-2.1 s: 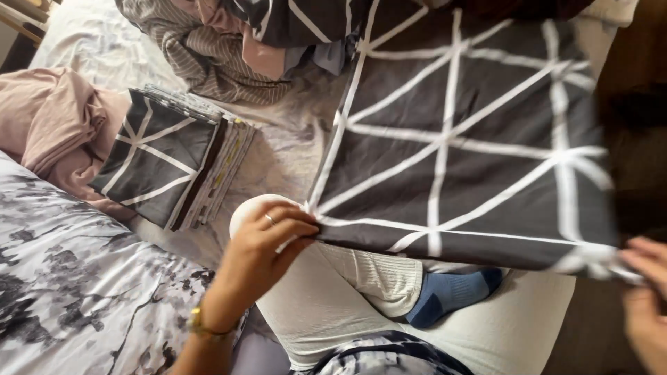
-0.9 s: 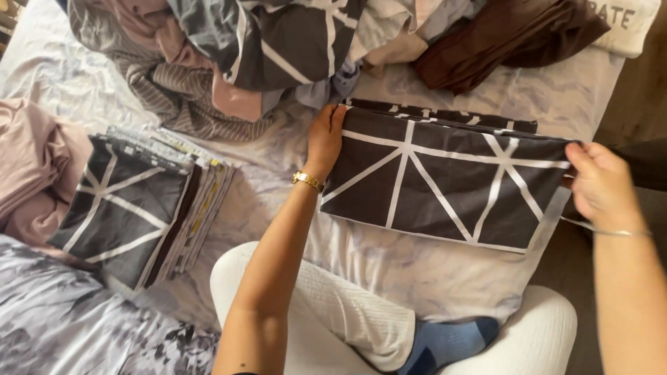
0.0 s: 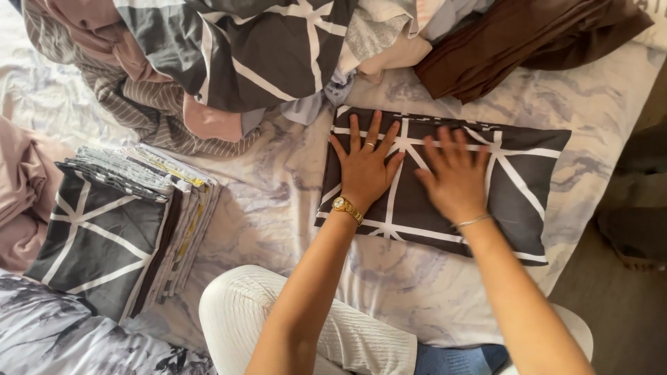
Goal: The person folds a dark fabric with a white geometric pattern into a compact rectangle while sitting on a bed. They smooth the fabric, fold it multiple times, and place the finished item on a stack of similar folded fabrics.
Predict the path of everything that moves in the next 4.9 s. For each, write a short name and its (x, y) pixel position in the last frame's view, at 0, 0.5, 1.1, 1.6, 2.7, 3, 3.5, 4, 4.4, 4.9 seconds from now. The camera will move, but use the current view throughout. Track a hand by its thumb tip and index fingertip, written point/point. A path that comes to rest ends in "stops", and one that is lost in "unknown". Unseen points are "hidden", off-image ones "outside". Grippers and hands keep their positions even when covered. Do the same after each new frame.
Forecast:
dark pillowcase with white geometric lines: (442, 184) (439, 183) (440, 184) (440, 178) (422, 241) (424, 233) (426, 228) (422, 235) (430, 237) (421, 236)
left hand: (402, 152)/(399, 123) (400, 150)/(394, 122) (378, 189)/(364, 158) (347, 206)/(321, 195) (384, 197)/(378, 169) (386, 200)/(375, 165) (380, 187)/(371, 158) (388, 224)/(375, 192) (339, 199)/(311, 173) (390, 232)/(377, 203)
right hand: (417, 169)/(426, 139) (520, 159)/(551, 122) (517, 218)/(541, 192) (510, 227)/(537, 232) (418, 214)/(425, 198) (434, 200)/(448, 173) (517, 200)/(553, 179) (427, 241)/(443, 211) (511, 251)/(536, 225) (415, 253)/(426, 226)

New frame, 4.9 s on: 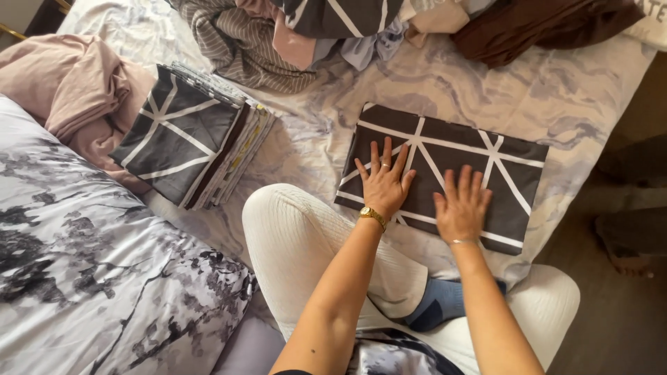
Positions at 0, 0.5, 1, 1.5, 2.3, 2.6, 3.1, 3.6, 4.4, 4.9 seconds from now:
dark pillowcase with white geometric lines: (442, 177) (442, 178) (445, 182) (441, 181) (471, 136) (468, 136) (466, 139) (467, 137) (468, 132) (464, 138)
left hand: (416, 171)/(407, 146) (415, 142)/(420, 118) (396, 124)/(394, 102) (378, 119)/(376, 107) (381, 170)/(382, 151) (423, 121)/(422, 102) (414, 133)/(405, 110) (448, 105)/(453, 80) (420, 112)/(412, 84) (388, 141)/(380, 120)
right hand: (434, 195)/(447, 170) (473, 172)/(487, 148) (507, 152)/(520, 129) (543, 161)/(539, 151) (546, 220)/(533, 205) (445, 140)/(447, 122) (498, 161)/(520, 142) (453, 110)/(470, 82) (521, 129)/(536, 111) (507, 172)/(523, 149)

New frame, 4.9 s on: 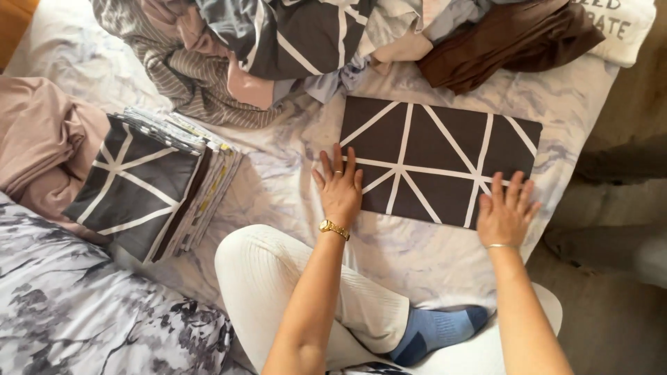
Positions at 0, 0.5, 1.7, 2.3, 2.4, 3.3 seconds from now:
dark pillowcase with white geometric lines: (438, 165) (439, 165) (494, 168) (485, 171) (487, 169) (484, 174)
left hand: (361, 171)/(352, 149) (361, 185)/(337, 168) (529, 272)/(545, 225) (474, 227)/(478, 197) (478, 228)/(479, 196) (460, 145)/(463, 123)
right hand: (482, 197)/(497, 172) (385, 210)/(401, 181) (580, 198)/(536, 189) (520, 182)/(528, 171) (521, 181)/(530, 170) (510, 219)/(533, 212)

